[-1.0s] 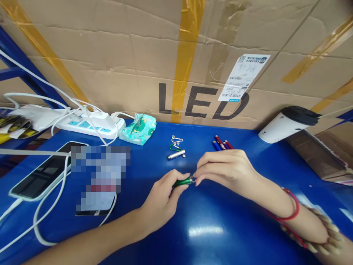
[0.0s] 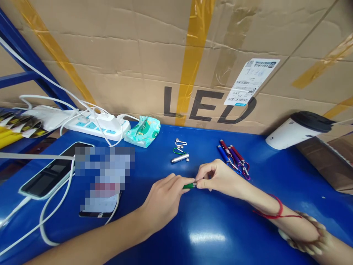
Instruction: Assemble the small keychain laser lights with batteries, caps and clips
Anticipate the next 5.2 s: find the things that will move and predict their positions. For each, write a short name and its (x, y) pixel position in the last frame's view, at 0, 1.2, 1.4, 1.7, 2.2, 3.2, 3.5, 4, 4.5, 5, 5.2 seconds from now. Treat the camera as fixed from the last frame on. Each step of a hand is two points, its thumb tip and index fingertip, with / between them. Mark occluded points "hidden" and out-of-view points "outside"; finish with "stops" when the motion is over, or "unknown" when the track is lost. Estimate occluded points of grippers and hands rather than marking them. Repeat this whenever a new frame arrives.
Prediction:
green keychain laser light: (188, 186) (181, 176) (183, 178) (186, 183) (188, 186) (188, 191) (190, 192) (189, 191) (187, 184) (185, 185) (187, 189)
left hand: (186, 184)/(195, 184) (179, 176)/(187, 171) (181, 178)/(189, 175) (183, 184)/(186, 188) (183, 184)/(187, 191) (187, 193)/(188, 198) (188, 191)/(188, 200) (189, 190)/(190, 196) (189, 185)/(196, 182) (187, 186)/(192, 187) (188, 190)/(189, 196)
right hand: (193, 189)/(195, 187) (195, 177)/(190, 175) (195, 178)/(191, 178) (192, 183)/(195, 183) (190, 187)/(195, 187) (193, 192)/(197, 194) (195, 191)/(199, 203) (190, 195)/(198, 208) (193, 186)/(199, 194) (201, 184)/(196, 184) (200, 187)/(198, 191)

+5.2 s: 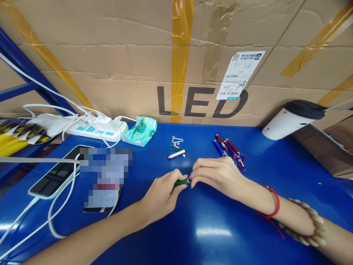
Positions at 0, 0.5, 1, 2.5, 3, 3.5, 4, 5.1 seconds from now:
left hand: (183, 183)/(184, 188) (183, 184)/(184, 193) (183, 182)/(187, 183) (182, 178)/(189, 182) (184, 185)/(187, 189) (185, 186)/(184, 194) (182, 181)/(187, 184) (179, 178)/(185, 180)
right hand: (192, 179)/(191, 183) (186, 184)/(191, 186) (186, 184)/(190, 183) (197, 175)/(189, 176) (189, 185)/(193, 186) (185, 189)/(190, 189) (183, 185)/(192, 190) (185, 177)/(185, 175)

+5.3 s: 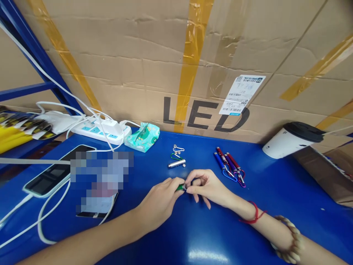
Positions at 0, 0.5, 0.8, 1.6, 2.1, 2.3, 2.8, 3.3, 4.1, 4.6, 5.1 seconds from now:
left hand: (179, 189)/(184, 191) (182, 189)/(186, 191) (183, 190)/(187, 192) (184, 190)/(188, 194) (183, 192)/(186, 198) (184, 192)/(185, 197) (185, 193)/(185, 197) (183, 189)/(184, 195) (183, 189)/(188, 192) (183, 192)/(184, 199) (182, 190)/(182, 196)
right hand: (185, 190)/(185, 187) (186, 192)/(188, 188) (187, 194)/(189, 189) (188, 191)/(190, 189) (186, 193)/(189, 190) (186, 189)/(187, 187) (187, 190)/(187, 189) (189, 186)/(188, 188) (189, 185)/(188, 186) (188, 193)/(191, 192) (184, 191)/(191, 193)

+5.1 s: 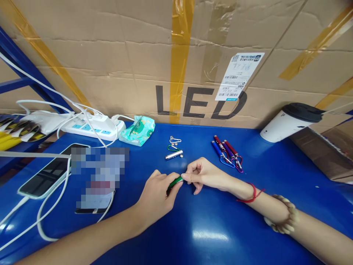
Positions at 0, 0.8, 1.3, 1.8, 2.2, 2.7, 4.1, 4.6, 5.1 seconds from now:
green keychain laser light: (175, 183) (178, 181) (172, 174) (175, 178) (175, 178) (178, 184) (176, 179) (176, 178) (179, 183)
left hand: (180, 180)/(180, 186) (180, 179)/(187, 179) (176, 174)/(182, 172) (178, 177)/(183, 179) (178, 177)/(183, 178) (181, 185)/(182, 189) (179, 177)/(181, 180) (178, 178)/(183, 179) (184, 185)/(188, 185)
right hand: (181, 181)/(188, 182) (180, 181)/(189, 186) (182, 173)/(185, 175) (183, 179)/(182, 176) (181, 179)/(183, 175) (184, 188)/(188, 183) (182, 179)/(187, 189) (183, 176)/(189, 190) (184, 184)/(191, 193)

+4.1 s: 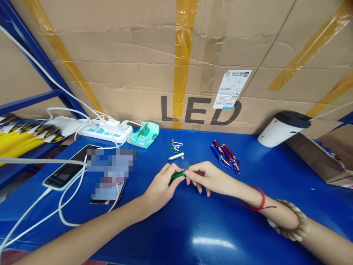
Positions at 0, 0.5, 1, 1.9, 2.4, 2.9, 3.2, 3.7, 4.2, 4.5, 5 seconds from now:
green keychain laser light: (178, 175) (178, 175) (181, 180) stops
left hand: (181, 174)/(182, 177) (180, 175)/(184, 176) (185, 182)/(188, 182) (179, 185)/(183, 185) (179, 186)/(183, 187) (179, 185)/(184, 187) stops
right hand: (183, 174)/(188, 184) (184, 173)/(189, 186) (185, 180)/(191, 189) (196, 148)/(207, 159) (196, 149)/(206, 160) (196, 153)/(206, 160) (197, 152)/(205, 159) (197, 155)/(204, 159) (193, 161)/(190, 162) (192, 163)/(186, 159) (192, 163)/(186, 159)

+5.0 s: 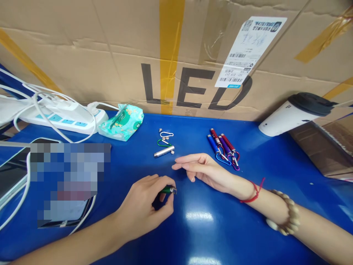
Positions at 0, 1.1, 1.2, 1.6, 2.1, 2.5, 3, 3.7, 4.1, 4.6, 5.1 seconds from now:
green keychain laser light: (167, 190) (164, 185) (165, 185) (165, 186) (163, 184) (160, 184) (162, 184) (164, 182) (165, 186) (166, 188) (166, 188)
left hand: (168, 193)/(174, 194) (167, 188)/(174, 188) (168, 188)/(174, 188) (167, 188)/(174, 187) (168, 187)/(173, 184) (168, 184)/(170, 183) (169, 183)/(172, 183) (169, 182)/(173, 182) (170, 184)/(174, 185) (171, 187)/(176, 190) (167, 185)/(172, 188)
right hand: (184, 166)/(175, 161) (186, 167)/(187, 175) (185, 168)/(186, 174) (181, 168)/(183, 177) (181, 171)/(181, 178) (184, 175)/(182, 180) (181, 180)/(177, 180) (177, 182)/(170, 175) (174, 191)/(165, 183) (173, 191)/(163, 186) (168, 185)/(165, 183)

